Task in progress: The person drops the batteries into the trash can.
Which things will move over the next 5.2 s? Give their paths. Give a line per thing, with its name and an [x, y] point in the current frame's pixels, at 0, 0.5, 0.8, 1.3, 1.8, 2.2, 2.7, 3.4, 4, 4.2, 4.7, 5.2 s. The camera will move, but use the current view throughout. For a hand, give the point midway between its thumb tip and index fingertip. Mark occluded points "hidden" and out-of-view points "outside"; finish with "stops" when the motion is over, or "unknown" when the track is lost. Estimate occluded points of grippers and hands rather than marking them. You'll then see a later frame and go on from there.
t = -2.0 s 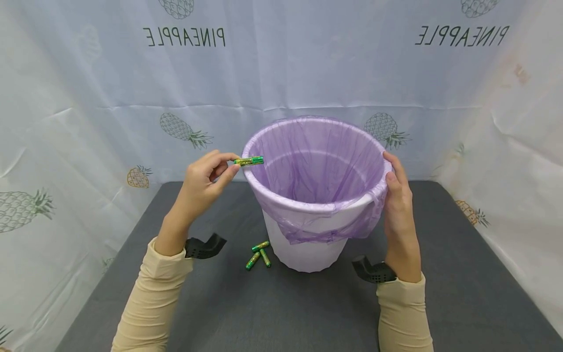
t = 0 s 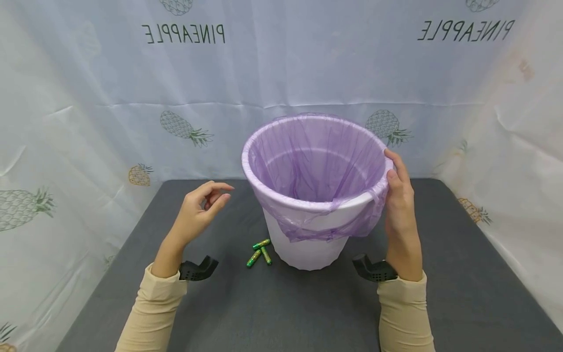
green and yellow battery: [261, 244] [261, 244] [261, 244] [261, 244] [261, 244] [261, 244] [261, 245] [255, 242] [251, 236] [250, 235] [246, 229] [243, 219]
left hand: [228, 197] [234, 220] [235, 228] [239, 236] [248, 246] [253, 250] [254, 250] [248, 246] [245, 242] [244, 241] [240, 235] [237, 225]
right hand: [391, 158] [390, 158] [390, 158] [390, 158] [390, 158] [391, 158] [390, 159] [391, 159] [391, 158] [391, 158] [394, 158] [409, 158]

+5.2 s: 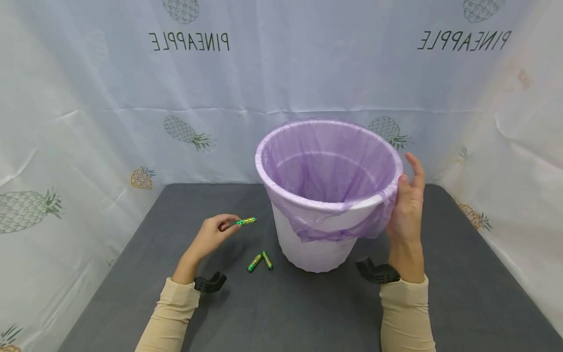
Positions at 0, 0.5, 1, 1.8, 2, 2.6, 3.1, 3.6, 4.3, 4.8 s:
green and yellow battery: [245, 222] [246, 205] [244, 187] [244, 167] [246, 164] [267, 161] [279, 163] [279, 174] hidden hidden
left hand: [239, 228] [237, 212] [234, 194] [232, 175] [236, 171] [257, 168] [269, 164] [272, 164] [251, 183] [244, 199]

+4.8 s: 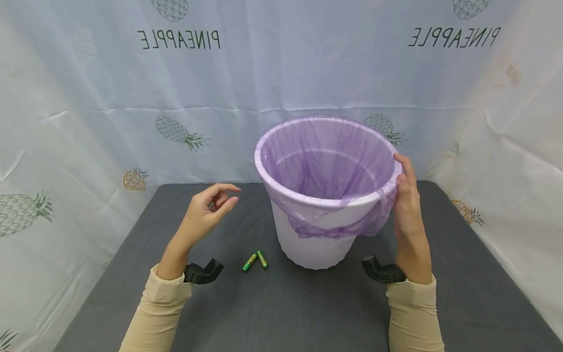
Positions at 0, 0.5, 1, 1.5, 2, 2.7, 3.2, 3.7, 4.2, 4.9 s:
green and yellow battery: [262, 259] [262, 259] [262, 259] [262, 259] [262, 259] [262, 259] [263, 257] [260, 253] [251, 240] [240, 218]
left hand: [235, 199] [235, 220] [245, 236] [254, 248] [260, 255] [262, 262] [262, 262] [259, 257] [250, 245] [237, 223]

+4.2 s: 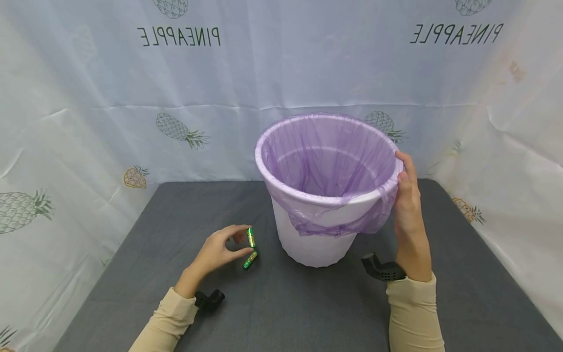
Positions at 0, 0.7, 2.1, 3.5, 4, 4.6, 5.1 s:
green and yellow battery: [252, 238] [240, 216] [239, 176] [272, 168] hidden hidden hidden
left hand: [250, 243] [238, 221] [237, 179] [263, 161] [258, 165] [243, 185] [238, 202]

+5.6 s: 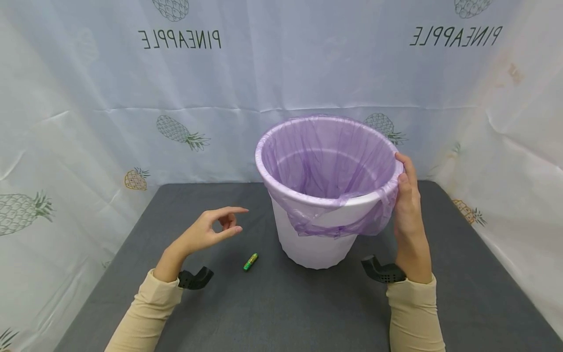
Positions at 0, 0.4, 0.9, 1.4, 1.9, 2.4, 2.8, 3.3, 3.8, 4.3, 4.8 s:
green and yellow battery: [251, 262] [251, 262] [251, 262] [251, 262] [251, 262] [250, 261] [250, 262] [248, 256] [252, 242] [250, 230] [245, 220]
left hand: [241, 225] [243, 238] [247, 256] [248, 263] [250, 265] [249, 267] [249, 268] [249, 261] [254, 247] [252, 235] [247, 224]

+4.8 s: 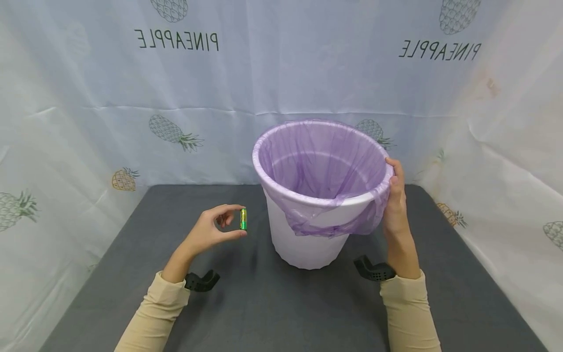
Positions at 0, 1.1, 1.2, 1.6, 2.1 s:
green and yellow battery: [244, 219] [219, 174] [220, 171] [226, 164] [237, 160]
white trash can with purple liner: [317, 193] [299, 191] stops
left hand: [243, 225] [217, 179] [217, 177] [225, 167] [236, 164]
right hand: [392, 167] [370, 163] stops

